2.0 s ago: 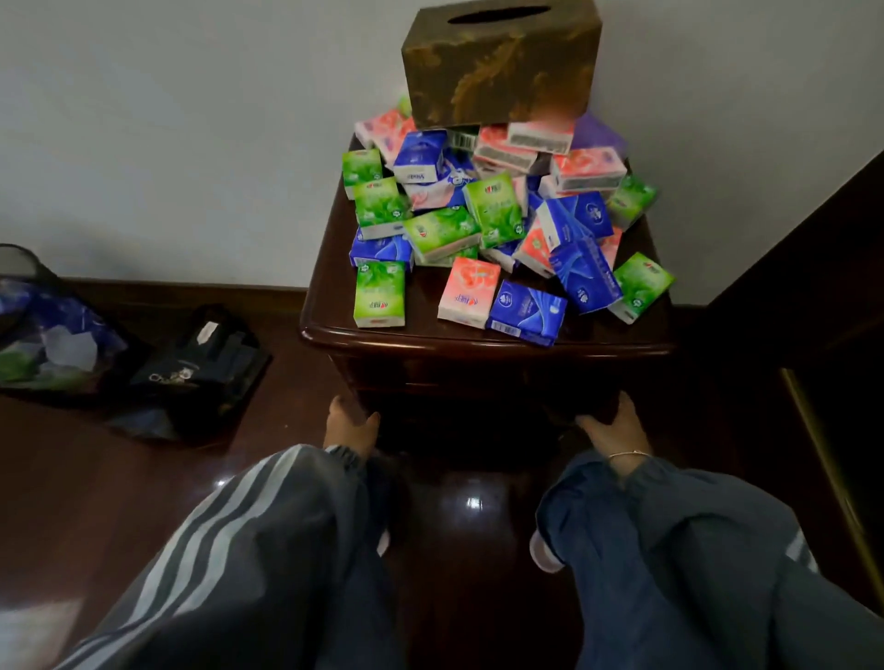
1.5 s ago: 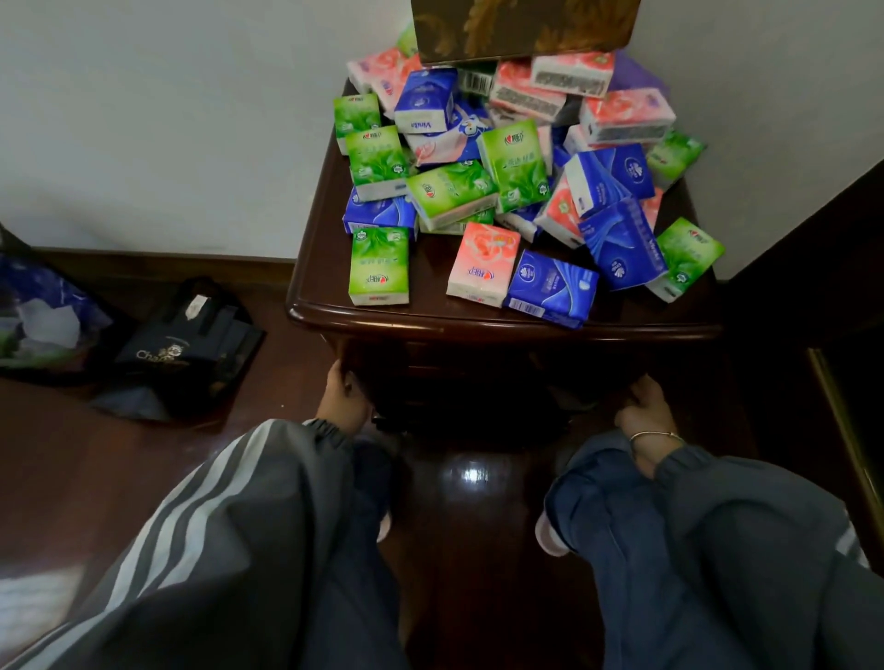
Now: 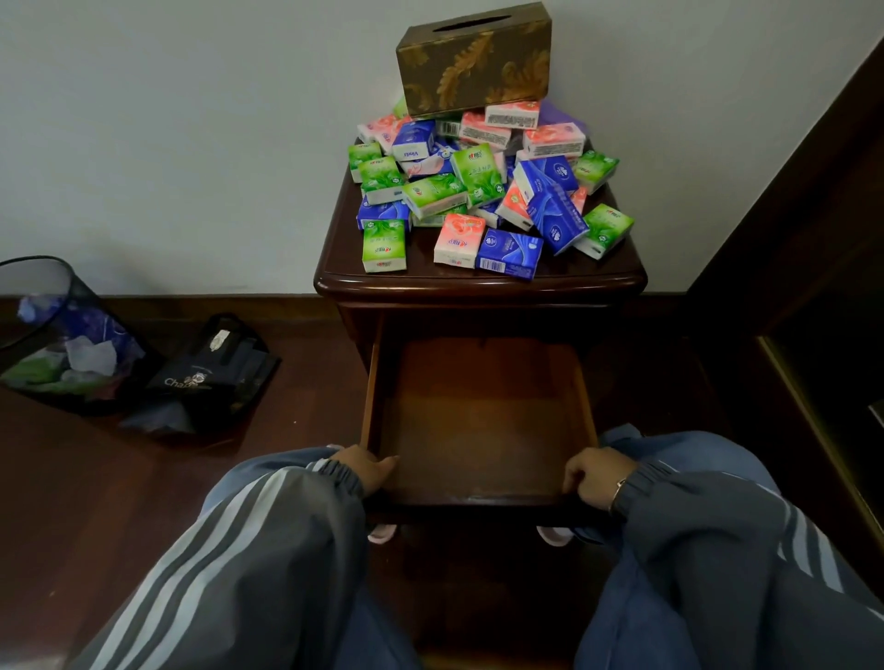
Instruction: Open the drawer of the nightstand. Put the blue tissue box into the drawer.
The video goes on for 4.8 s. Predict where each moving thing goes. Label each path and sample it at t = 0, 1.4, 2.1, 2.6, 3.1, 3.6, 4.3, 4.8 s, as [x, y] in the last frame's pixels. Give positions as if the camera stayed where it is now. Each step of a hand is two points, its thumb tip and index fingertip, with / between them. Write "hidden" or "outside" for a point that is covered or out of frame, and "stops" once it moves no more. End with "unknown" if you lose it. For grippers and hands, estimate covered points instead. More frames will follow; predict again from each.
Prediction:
blue tissue pack: [510, 253] [518, 255] [484, 274] [420, 287] [389, 288] [283, 302] [289, 335] [311, 349]
blue tissue pack: [558, 221] [555, 215] [521, 273] [447, 303] [415, 306] [316, 312] [320, 346] [339, 367]
green tissue pack: [604, 231] [604, 231] [604, 231] [596, 229] [604, 243] [398, 240] [388, 238] [391, 235]
green tissue pack: [384, 244] [384, 244] [384, 244] [384, 244] [384, 244] [384, 244] [380, 264] [373, 259]
left hand: [394, 454]/[373, 486] [511, 271]/[505, 213] [488, 265]/[517, 268] [460, 292]/[457, 292] [427, 294]/[427, 296] [325, 299]/[339, 300] [322, 336]/[331, 337] [343, 358]/[353, 360]
right hand: [589, 478]/[562, 493] [546, 229]/[578, 197] [541, 277]/[536, 266] [585, 232]/[613, 220] [583, 257]/[626, 230] [382, 270]/[396, 211] [379, 272]/[374, 210] [377, 273]/[388, 213]

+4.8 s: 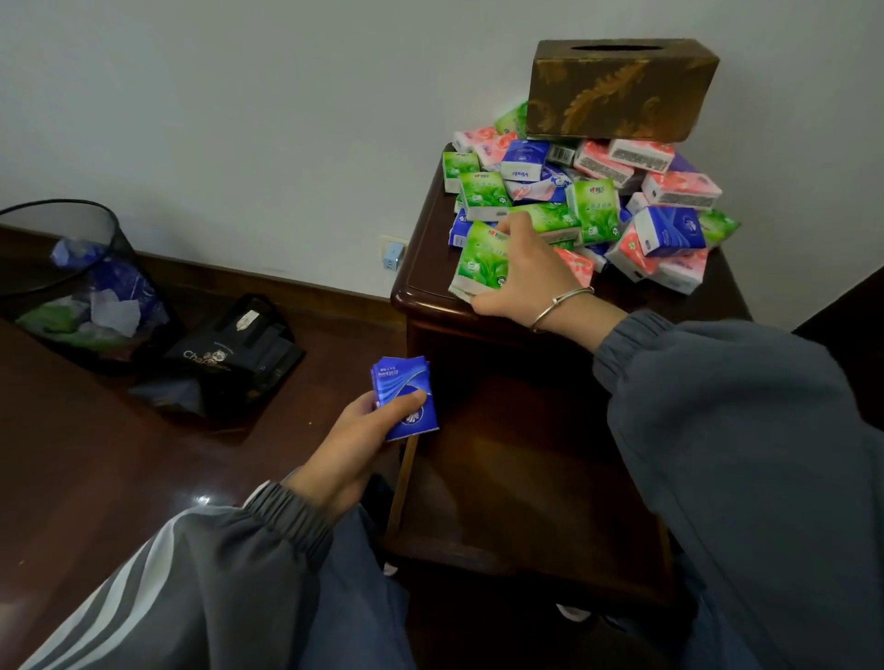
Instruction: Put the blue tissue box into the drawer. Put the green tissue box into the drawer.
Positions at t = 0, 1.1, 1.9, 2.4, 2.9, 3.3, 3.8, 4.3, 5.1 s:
blue tissue pack: [406, 398] [469, 497] hidden hidden hidden hidden hidden [425, 511] [425, 511]
green tissue pack: [483, 258] [586, 491] [575, 527] [600, 563] [609, 559] [616, 556] stops
green tissue pack: [466, 283] [558, 512] hidden hidden hidden hidden hidden hidden hidden
left hand: [422, 394]/[423, 393] [464, 508]/[485, 475] [444, 513]/[449, 487] [447, 514]/[448, 488] [447, 511]/[449, 487] [446, 513]/[448, 488] [445, 514]/[456, 481] [493, 354]/[513, 337] [476, 187]/[445, 193]
right hand: [473, 301]/[498, 236] [571, 529]/[587, 470] [558, 558]/[565, 474] [579, 550]/[584, 532] [570, 563]/[580, 564] [611, 533]/[593, 506] [614, 528]/[584, 509] [708, 331]/[711, 307] [670, 313]/[711, 273]

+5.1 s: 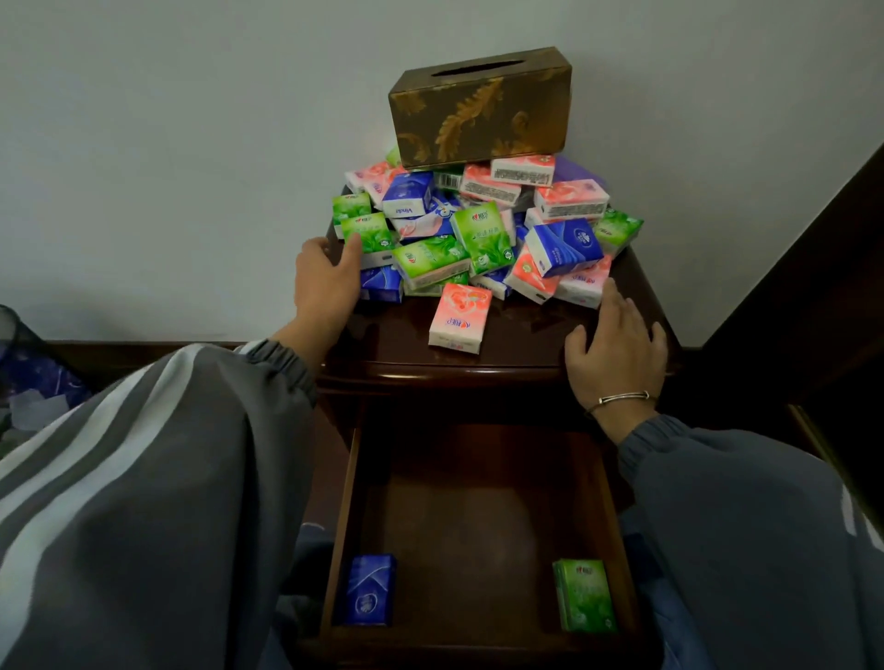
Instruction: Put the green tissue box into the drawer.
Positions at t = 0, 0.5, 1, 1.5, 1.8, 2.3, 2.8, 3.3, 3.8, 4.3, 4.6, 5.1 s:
green tissue pack: [369, 238] [359, 222] [422, 245] [440, 247] [453, 259] [298, 264] [311, 284] [298, 286] stops
green tissue pack: [431, 260] [431, 260] [431, 260] [440, 273] [448, 291] [325, 290] [329, 316] [318, 304] hidden hidden hidden hidden
blue tissue pack: [564, 246] [564, 246] [564, 246] [564, 246] [564, 246] [564, 246] [563, 245] [462, 209] [371, 289] [379, 304] [377, 310] [370, 315]
blue tissue pack: [380, 283] [380, 283] [380, 283] [380, 283] [380, 283] [380, 283] [380, 283] [380, 283] [370, 275] [361, 267] stops
left hand: [355, 233]/[331, 242] [356, 223]/[320, 209] [415, 235]/[413, 220] [453, 248]/[415, 227] [469, 266]/[426, 220] [306, 250]/[302, 268] [313, 273]/[306, 288] [291, 274]/[305, 284] [283, 270]/[301, 284] [288, 274]/[298, 289] stops
right hand: [581, 330]/[613, 281] [583, 329]/[613, 281] [583, 329]/[612, 283] [584, 330]/[612, 283] [584, 331]/[612, 283] [589, 332]/[616, 282] [562, 263]/[622, 234] [428, 239]/[468, 160] [372, 320]/[349, 268] [364, 317]/[351, 245] [358, 324]/[364, 257] [349, 331]/[345, 257]

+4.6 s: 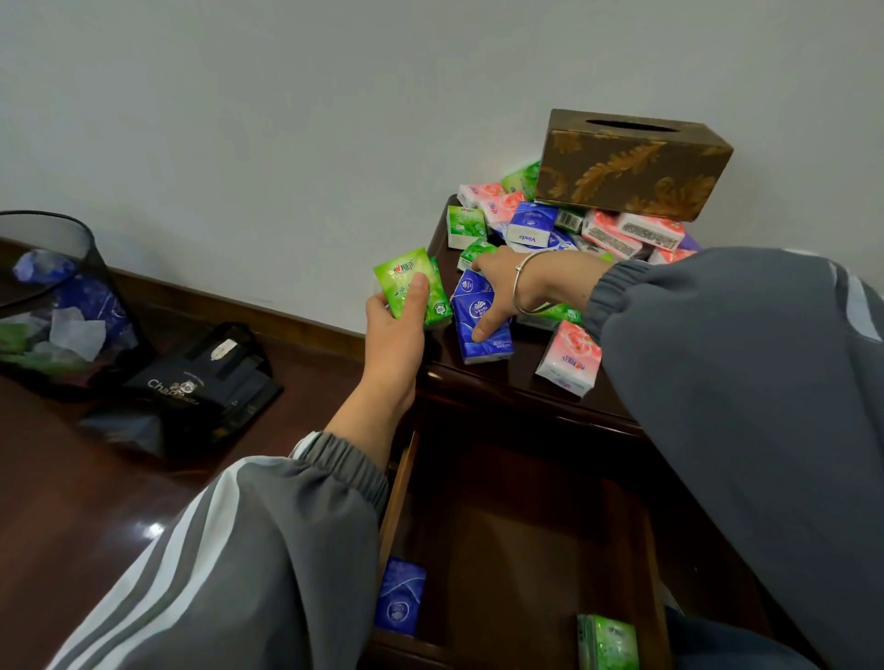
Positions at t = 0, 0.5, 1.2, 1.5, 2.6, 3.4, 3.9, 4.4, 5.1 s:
green tissue pack: [412, 286] [411, 285] [406, 286] [433, 339] [374, 504] [377, 502] [380, 499] [436, 493] [526, 580]
blue tissue pack: [482, 327] [480, 332] [479, 341] [661, 407] [462, 584] [453, 593] [453, 606] [463, 618] [463, 618]
blue tissue pack: [472, 287] [476, 289] [481, 293] [599, 396] [456, 626] [449, 628] hidden hidden hidden
left hand: [422, 275]/[410, 289] [420, 276]/[407, 287] [411, 274]/[407, 289] [435, 321]/[441, 317] [383, 485]/[369, 505] [386, 486]/[372, 504] [388, 484]/[370, 499] [447, 479]/[427, 475] [505, 580]/[483, 547]
right hand: [467, 337]/[476, 272] [460, 343]/[464, 269] [460, 352]/[469, 277] [608, 398]/[654, 329] [448, 580]/[456, 575] [440, 593]/[452, 567] [450, 602]/[457, 597] [504, 548]/[503, 549] [536, 567]/[524, 536]

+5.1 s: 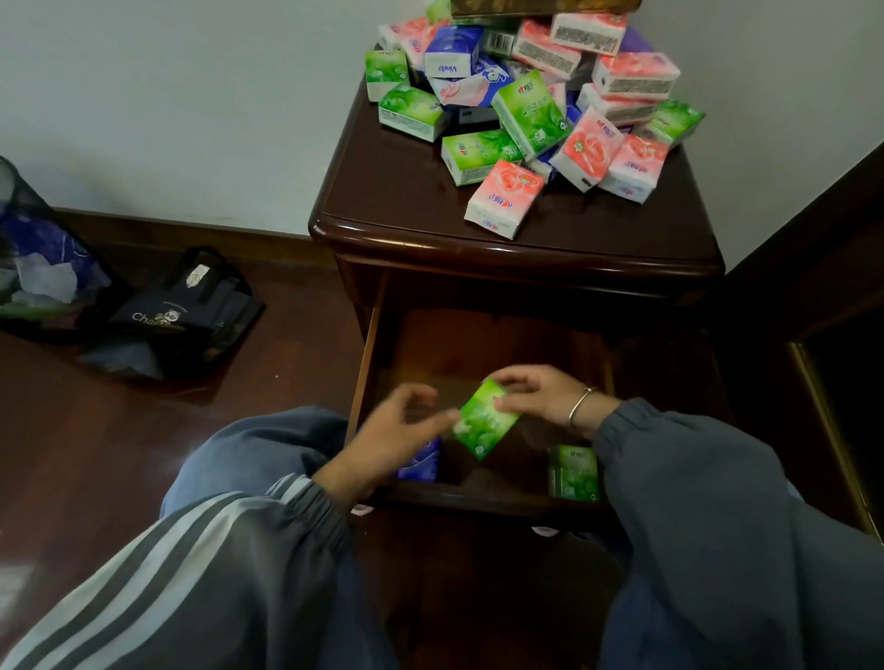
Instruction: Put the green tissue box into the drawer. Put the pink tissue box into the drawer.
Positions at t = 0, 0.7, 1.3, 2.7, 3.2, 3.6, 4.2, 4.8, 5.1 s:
green tissue pack: [485, 417] [526, 466] [537, 472] stops
green tissue pack: [482, 155] [482, 155] [482, 155] [511, 129] [479, 82] [568, 102] stops
green tissue pack: [532, 113] [532, 113] [532, 113] [532, 113] [532, 113] outside [617, 20] [598, 39] [599, 30]
left hand: [456, 415]/[440, 394] [380, 399]/[363, 386] [378, 401]/[363, 385] [478, 152]/[438, 147] [445, 139]/[440, 129] [532, 103]/[517, 102] [533, 111]/[511, 126] [521, 122]/[502, 120] [514, 122]/[505, 107]
right hand: [492, 406]/[483, 384] [508, 449]/[494, 426] [517, 477]/[507, 438] [629, 224]/[671, 198] stops

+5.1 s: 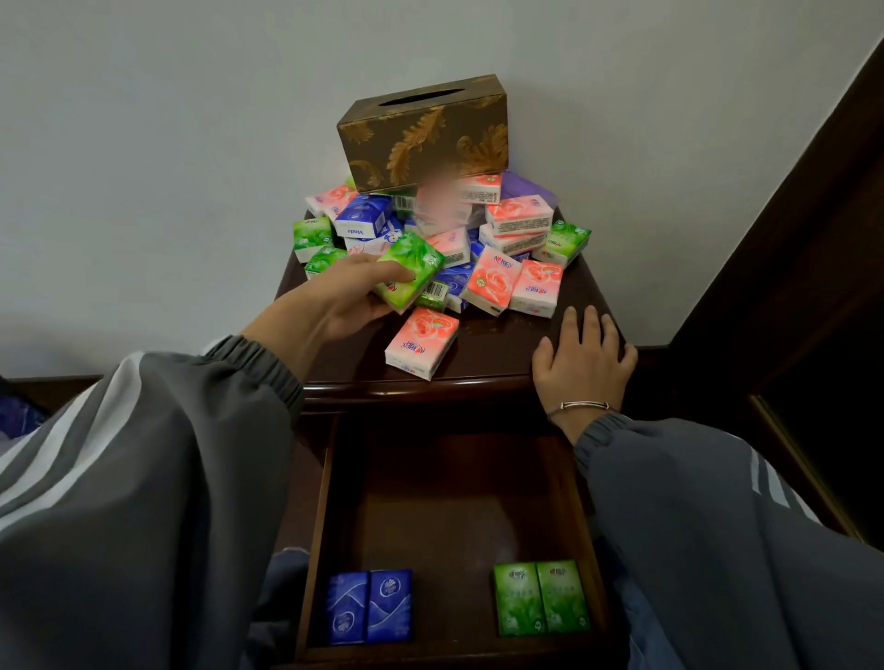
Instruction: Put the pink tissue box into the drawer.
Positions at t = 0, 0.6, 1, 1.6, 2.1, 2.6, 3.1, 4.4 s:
green tissue pack: [430, 293] [465, 402] [449, 413] [439, 461] [375, 426] [279, 296] [254, 306] [263, 304]
green tissue pack: [409, 269] [397, 385] [377, 398] [372, 476] [387, 461] [303, 319] [284, 327] hidden
left hand: [416, 276]/[408, 263] [383, 433]/[417, 360] [361, 411]/[380, 389] [367, 428]/[397, 437] [368, 426]/[380, 415] [275, 289]/[274, 292] [245, 299]/[253, 308] [253, 296]/[249, 314]
right hand: [546, 342]/[574, 313] [489, 360]/[470, 407] [451, 436]/[462, 416] [425, 468]/[420, 437] [439, 392]/[428, 407] [529, 290]/[520, 287] [424, 293]/[447, 265] [355, 225]/[352, 222]

